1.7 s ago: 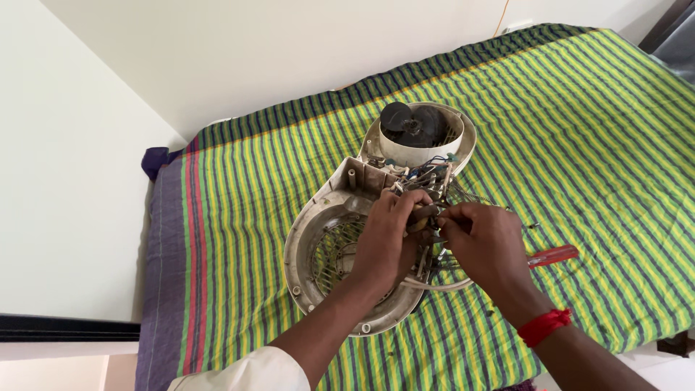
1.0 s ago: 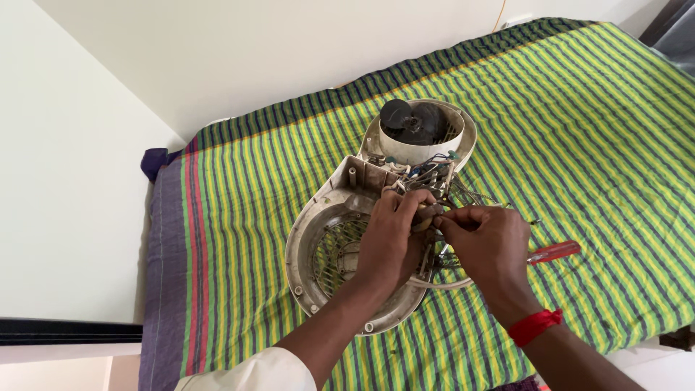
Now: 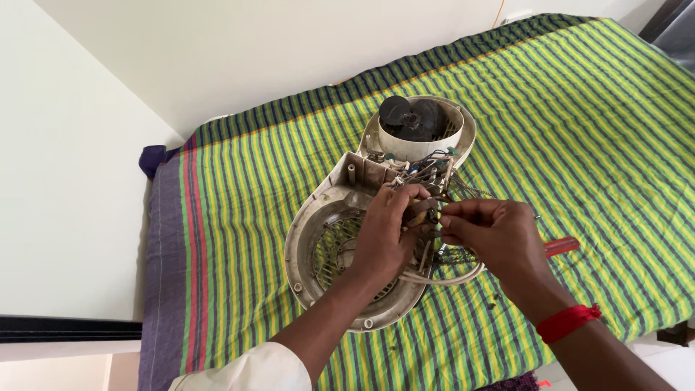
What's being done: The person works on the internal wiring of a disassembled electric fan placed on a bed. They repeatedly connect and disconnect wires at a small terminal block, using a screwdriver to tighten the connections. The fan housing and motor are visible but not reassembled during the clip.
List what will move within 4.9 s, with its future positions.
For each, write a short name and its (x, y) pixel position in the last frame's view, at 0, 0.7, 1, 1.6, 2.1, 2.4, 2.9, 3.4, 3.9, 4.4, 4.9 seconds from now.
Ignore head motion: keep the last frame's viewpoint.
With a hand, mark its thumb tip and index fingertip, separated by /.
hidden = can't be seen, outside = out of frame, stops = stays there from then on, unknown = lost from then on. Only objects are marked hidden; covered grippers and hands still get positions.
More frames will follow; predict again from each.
small metal fan motor with wires: (421, 212) (422, 214) (423, 216) (427, 221) (432, 223) (434, 225) (432, 223) (434, 221) (432, 219) (431, 219) (424, 215)
left hand: (422, 226)/(426, 196) (422, 229)/(429, 199) (423, 229)/(429, 199) (418, 233)/(433, 207) (428, 233)/(437, 208) (429, 232)/(439, 209) (428, 233)/(437, 210) (425, 232)/(436, 205) (425, 229)/(435, 203) (427, 229)/(433, 204) (424, 219)/(429, 197)
right hand: (449, 220)/(446, 214) (446, 220)/(447, 212) (447, 222)/(447, 220) (449, 224)/(449, 228) (456, 216)/(448, 225) (456, 218)/(453, 224) (455, 220)/(455, 219) (458, 220)/(453, 223) (456, 219)/(451, 223) (446, 218)/(444, 223) (444, 212)/(441, 216)

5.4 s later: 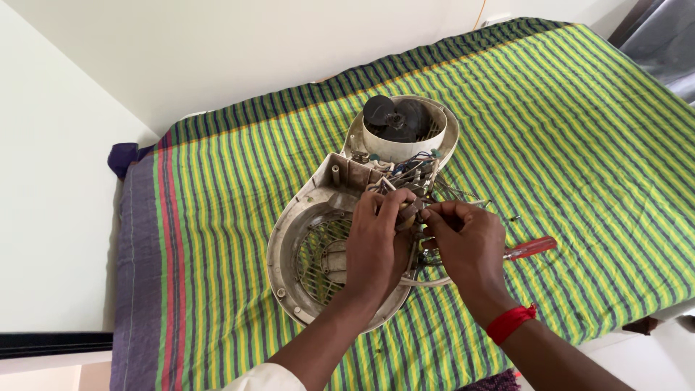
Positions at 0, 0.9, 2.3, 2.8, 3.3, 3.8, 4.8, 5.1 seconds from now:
left hand: (407, 222)/(411, 195) (410, 223)/(412, 194) (409, 221)/(407, 188) (405, 221)/(412, 194) (412, 229)/(418, 205) (415, 229)/(421, 204) stops
right hand: (428, 211)/(426, 209) (428, 212)/(424, 212) (440, 210)/(433, 211) (435, 212)/(442, 211) (441, 216)/(440, 220) stops

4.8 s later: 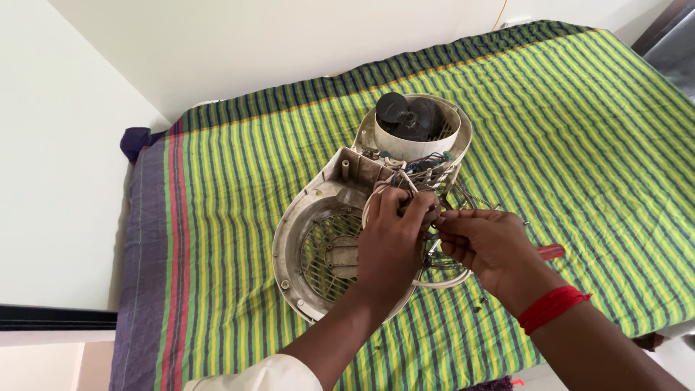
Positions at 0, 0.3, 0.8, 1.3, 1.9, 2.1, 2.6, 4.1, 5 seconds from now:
left hand: (420, 222)/(433, 205) (421, 220)/(432, 203) (421, 213)/(429, 196) (420, 221)/(428, 194) (425, 214)/(428, 197) (425, 215)/(429, 198) (425, 213)/(427, 198) (419, 215)/(424, 194) (421, 212)/(422, 191)
right hand: (447, 217)/(442, 219) (446, 218)/(444, 219) (442, 219)/(437, 218) (438, 214)/(433, 215) (440, 214)/(435, 213) (440, 214)/(436, 215) (438, 216)/(434, 213) stops

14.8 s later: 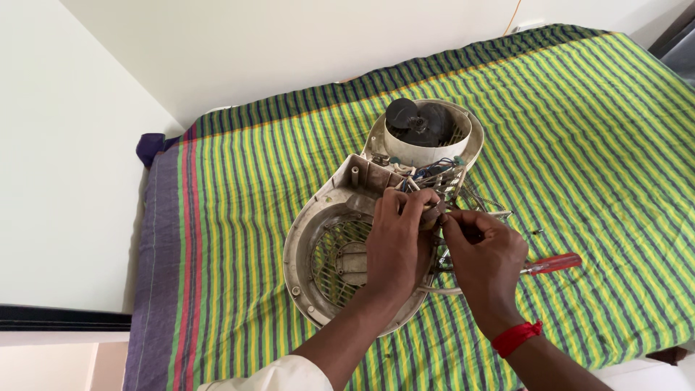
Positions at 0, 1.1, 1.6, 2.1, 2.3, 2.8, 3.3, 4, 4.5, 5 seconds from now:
small metal fan motor with wires: (431, 214) (431, 214) (432, 214) (433, 214) (432, 214) (432, 213) (432, 213) (429, 206) (419, 204) (408, 205)
left hand: (429, 219)/(434, 199) (431, 219)/(434, 197) (428, 218)/(434, 198) (431, 219)/(435, 197) (430, 220)/(435, 195) (431, 219)/(436, 196) (432, 219)/(436, 195) (430, 215)/(424, 189) (427, 218)/(415, 183) (428, 214)/(406, 194)
right hand: (448, 220)/(452, 219) (450, 215)/(451, 214) (450, 217)/(453, 217) (448, 216)/(452, 214) (449, 216)/(453, 216) (448, 214)/(449, 216) (448, 212)/(449, 214) (444, 201)/(450, 197) (441, 200)/(446, 202) (429, 211)/(428, 202)

